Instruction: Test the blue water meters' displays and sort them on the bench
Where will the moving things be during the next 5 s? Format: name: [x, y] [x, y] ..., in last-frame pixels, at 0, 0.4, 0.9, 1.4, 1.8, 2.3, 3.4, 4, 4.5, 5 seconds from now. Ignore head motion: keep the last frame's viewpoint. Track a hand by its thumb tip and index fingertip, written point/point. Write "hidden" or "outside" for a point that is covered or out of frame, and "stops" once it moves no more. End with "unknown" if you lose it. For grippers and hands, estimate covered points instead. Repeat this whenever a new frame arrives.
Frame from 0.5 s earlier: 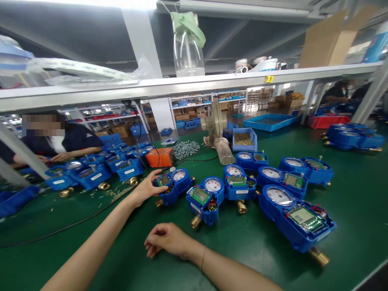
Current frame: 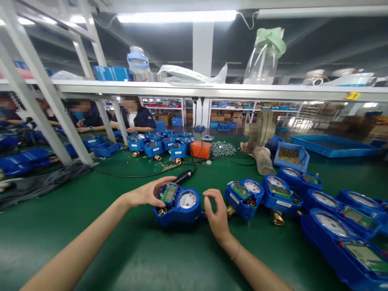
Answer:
blue water meter: [178, 204] [178, 216] [177, 226] [183, 225] stops
left hand: [166, 205]/[177, 178] [164, 202]/[170, 184] [172, 204]/[181, 192] [179, 197]/[184, 194] stops
right hand: [206, 198]/[203, 196] [196, 201]/[188, 195] [194, 224]/[192, 193] [205, 191]/[193, 192] [202, 195]/[194, 196] stops

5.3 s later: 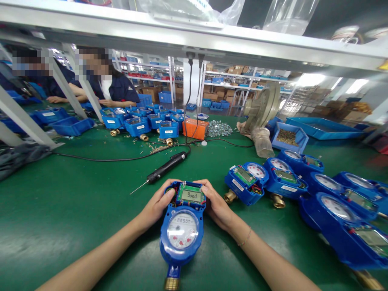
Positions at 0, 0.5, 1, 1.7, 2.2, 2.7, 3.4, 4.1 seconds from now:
blue water meter: [183, 223] [181, 223] [180, 223] [179, 223] [179, 224] [179, 227] [178, 261] hidden
right hand: [202, 186]/[195, 185] [205, 190]/[193, 183] [202, 213]/[192, 182] [198, 211]/[192, 182] [199, 211]/[190, 188] [195, 208]/[193, 189] [194, 235]/[183, 200] outside

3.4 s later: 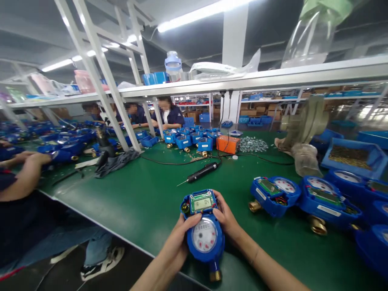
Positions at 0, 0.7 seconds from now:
blue water meter: [202, 227] [87, 286]
left hand: [199, 214]/[196, 206] [63, 282]/[78, 266]
right hand: [213, 209]/[209, 191] [114, 222]/[109, 220]

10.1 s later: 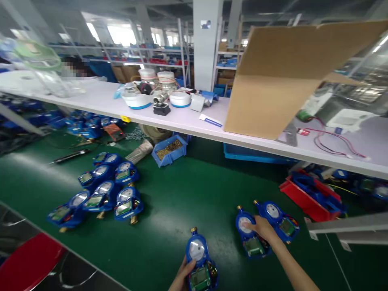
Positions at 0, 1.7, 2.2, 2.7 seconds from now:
blue water meter: [199, 263] [10, 218] [55, 177] [69, 168]
left hand: [193, 258]/[195, 247] outside/[27, 209] [56, 167]/[73, 172] [70, 161]/[86, 165]

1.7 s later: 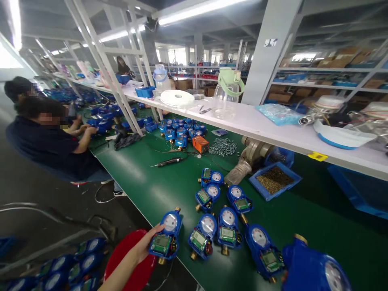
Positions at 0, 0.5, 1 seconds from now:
blue water meter: [166, 236] [180, 192] [186, 183]
left hand: [164, 224]/[167, 224] [183, 183]/[186, 187] [190, 177]/[194, 181]

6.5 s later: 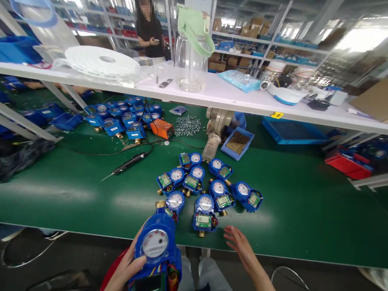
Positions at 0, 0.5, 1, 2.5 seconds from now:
blue water meter: [156, 257] [253, 254] [249, 231] [246, 224]
left hand: [145, 248]/[146, 226] [246, 243]/[238, 229] [245, 227]/[235, 215] [226, 251]/[220, 248]
right hand: [233, 225]/[227, 226] [275, 250]/[257, 250] [260, 229]/[253, 226] [270, 227]/[258, 223]

